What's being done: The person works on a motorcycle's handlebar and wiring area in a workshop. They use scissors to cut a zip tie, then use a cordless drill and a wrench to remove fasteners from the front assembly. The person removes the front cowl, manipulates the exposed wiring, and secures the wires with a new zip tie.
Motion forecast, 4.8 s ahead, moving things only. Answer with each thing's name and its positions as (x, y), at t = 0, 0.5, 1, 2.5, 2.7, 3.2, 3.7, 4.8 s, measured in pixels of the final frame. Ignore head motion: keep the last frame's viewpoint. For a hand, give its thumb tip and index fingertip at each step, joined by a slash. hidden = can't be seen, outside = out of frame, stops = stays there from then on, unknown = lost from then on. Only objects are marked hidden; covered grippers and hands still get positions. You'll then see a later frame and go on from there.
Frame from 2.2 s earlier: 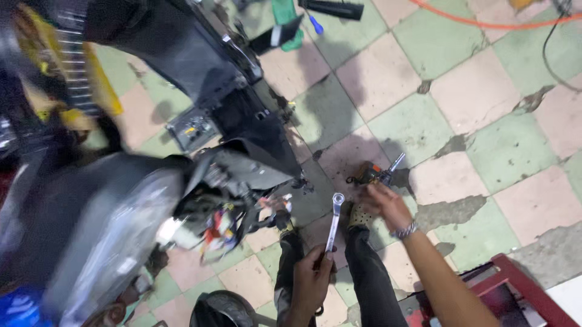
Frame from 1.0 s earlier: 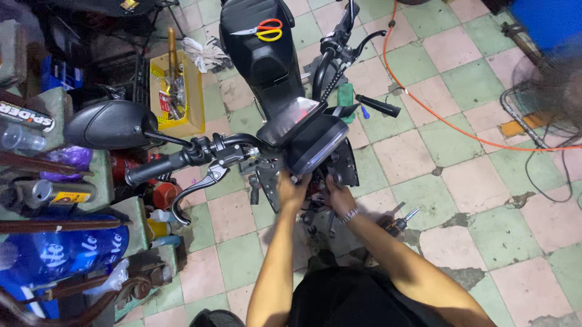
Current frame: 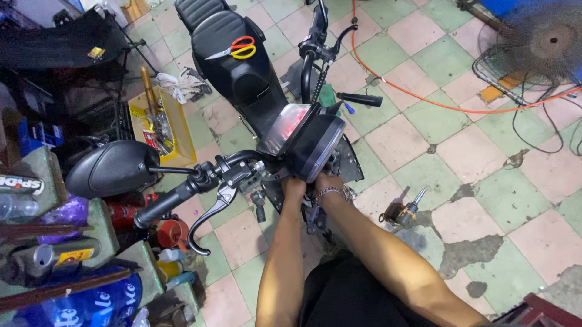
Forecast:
silver ring wrench: (332, 165) (356, 219) (379, 270) (401, 283) (404, 289) (401, 288) (402, 286) (395, 285)
long silver bolt: hidden (326, 202) (340, 240) (369, 272) (368, 272) (363, 271) (361, 280) (359, 270)
left hand: (303, 159)/(295, 157) (319, 207)/(314, 198) (341, 249)/(338, 244) (358, 271)/(360, 270) (353, 267)/(356, 271) (351, 266)/(353, 276) (349, 269)/(354, 279) (359, 278)/(359, 261)
right hand: (314, 169)/(317, 178) (337, 202)/(338, 211) (376, 248)/(363, 242) (379, 266)/(372, 262) (381, 269)/(374, 261) (381, 270)/(371, 260) (376, 270)/(368, 259) (374, 261)/(371, 269)

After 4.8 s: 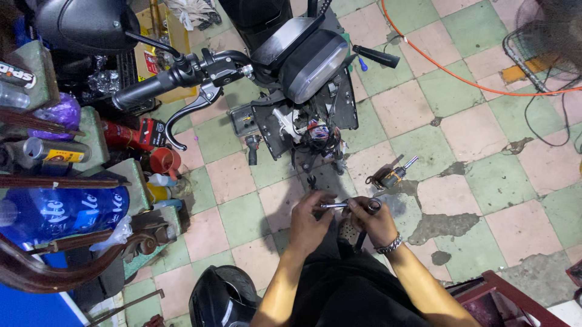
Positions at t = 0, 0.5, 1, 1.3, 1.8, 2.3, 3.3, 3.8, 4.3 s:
silver ring wrench: (366, 227) (359, 229) (325, 202) (278, 188) (236, 183) (239, 179) (263, 163) (263, 163) hidden
long silver bolt: (334, 206) (332, 206) (295, 198) (257, 190) (213, 166) (225, 157) hidden hidden hidden
black handlebar assembly with headlight and display: (298, 56) (298, 56) (298, 56) (298, 56) (298, 56) (298, 56) (298, 56) (298, 56) (328, 79)
left hand: (332, 210)/(335, 194) (330, 208)/(320, 208) (288, 206)/(281, 182) (246, 185)/(251, 197) (210, 170)/(212, 173) (224, 158)/(223, 161) (223, 171)/(227, 173) (259, 207)/(265, 202) (295, 107)/(304, 104)
right hand: (351, 203)/(346, 210) (346, 205)/(341, 209) (310, 195)/(310, 205) (267, 186)/(270, 193) (233, 173)/(229, 182) (242, 186)/(235, 190) (241, 162)/(246, 166) (275, 229)/(277, 234) (353, 172)/(353, 171)

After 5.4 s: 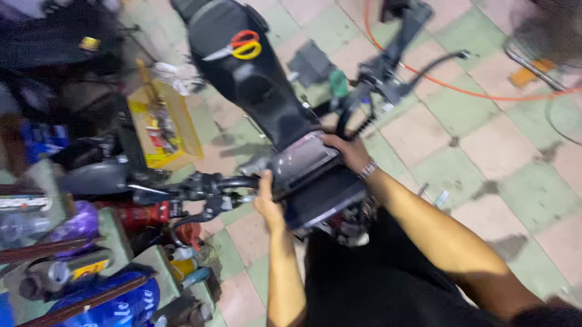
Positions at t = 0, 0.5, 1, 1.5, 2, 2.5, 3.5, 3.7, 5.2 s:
black handlebar assembly with headlight and display: (312, 177) (299, 175) (304, 177) (296, 171) (298, 158) (280, 170) (384, 276) (399, 290) (393, 273)
left hand: (266, 175)/(263, 175) (261, 165)/(262, 164) (258, 166)/(258, 165) (240, 168)/(234, 168) (249, 159)/(242, 169) (237, 172)/(231, 180) (338, 294)/(317, 273) (350, 300)/(350, 286) (350, 290)/(359, 266)
right hand: (326, 139)/(318, 131) (326, 150)/(323, 137) (319, 141)/(311, 130) (313, 111)/(306, 102) (317, 107)/(305, 100) (291, 125)/(283, 119) (418, 251)/(405, 233) (439, 263)/(424, 256) (418, 231)/(406, 243)

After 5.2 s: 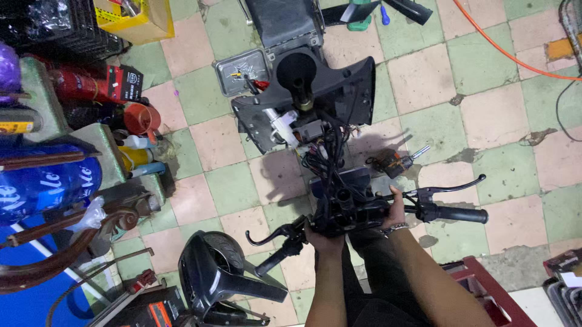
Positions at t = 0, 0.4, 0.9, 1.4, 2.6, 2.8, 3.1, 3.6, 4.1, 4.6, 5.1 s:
black handlebar assembly with headlight and display: (350, 211) (356, 209) (358, 192) (359, 191) (352, 191) (350, 191) (350, 194) (349, 189) (345, 183) stops
bundle of wires with colored connectors: (323, 156) (323, 156) (318, 148) (319, 150) (316, 150) (317, 151) (319, 151) (312, 146) (300, 142) stops
left hand: (305, 217)/(321, 198) (317, 222)/(336, 232) (310, 165)/(311, 162) (321, 173)/(326, 181) (330, 183)/(332, 182) (328, 184)/(331, 180) (325, 189)/(327, 182) (328, 179)/(326, 178) (313, 169)/(312, 166) (326, 169)/(317, 161) (324, 164)/(322, 162)
right hand: (392, 179)/(374, 187) (391, 172)/(376, 181) (382, 158)/(363, 168) (372, 168)/(362, 178) (348, 156)/(351, 155) (346, 158)/(349, 158) (343, 163)/(349, 165) (341, 169)/(348, 169) (333, 156)/(340, 154) (339, 154)/(335, 152) (337, 154)/(333, 153)

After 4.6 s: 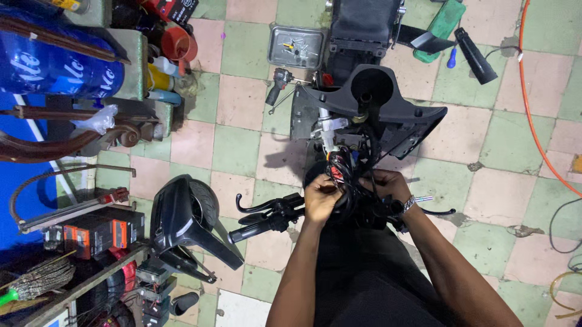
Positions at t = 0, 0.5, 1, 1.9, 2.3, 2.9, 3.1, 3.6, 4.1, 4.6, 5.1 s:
left hand: (343, 189)/(338, 178) (343, 183)/(342, 180) (337, 185)/(336, 180) (338, 185)/(339, 186) (338, 178)/(339, 185) (339, 187)/(336, 186) (338, 185)/(336, 183) (335, 177)/(342, 180) (333, 184)/(333, 182) (327, 173)/(327, 173) (318, 176)/(323, 175)
right hand: (361, 182)/(358, 178) (359, 180)/(356, 177) (358, 179)/(356, 176) (360, 178)/(358, 173) (360, 178)/(358, 172) (362, 178)/(361, 174) (362, 178)/(361, 173) (363, 177)/(361, 175) (362, 176)/(360, 172) (362, 178)/(361, 176) (406, 164)/(392, 185)

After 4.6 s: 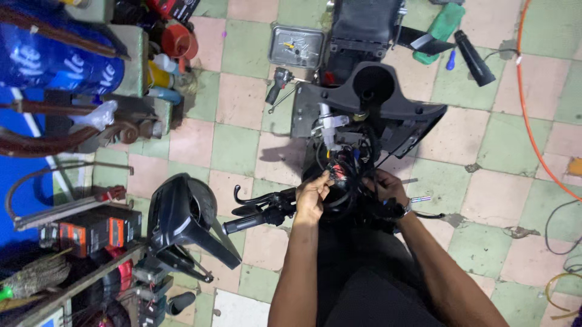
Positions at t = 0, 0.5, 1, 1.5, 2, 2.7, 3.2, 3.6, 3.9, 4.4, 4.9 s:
black handlebar assembly with headlight and display: (355, 209) (353, 209) (353, 206) (351, 210) (354, 206) (361, 215) (369, 214) (368, 206) (365, 203) (361, 209) (361, 203)
left hand: (327, 172)/(326, 172) (318, 175)/(323, 174) (343, 161)/(343, 163) (333, 201)/(326, 210) (335, 195)/(335, 197) (351, 200)/(344, 207) (367, 205)/(362, 213) (357, 177)/(358, 184) (352, 177)/(350, 178) (347, 182)/(349, 172) (347, 158)/(347, 157)
right hand: (361, 177)/(361, 175) (405, 163)/(391, 184) (389, 164)/(373, 172) (372, 183)/(375, 178) (366, 197)/(360, 195) (385, 180)/(364, 193) (379, 201)/(387, 202) (376, 190)/(383, 193) (368, 192)/(384, 193) (370, 211)/(376, 207) (366, 222)/(377, 208)

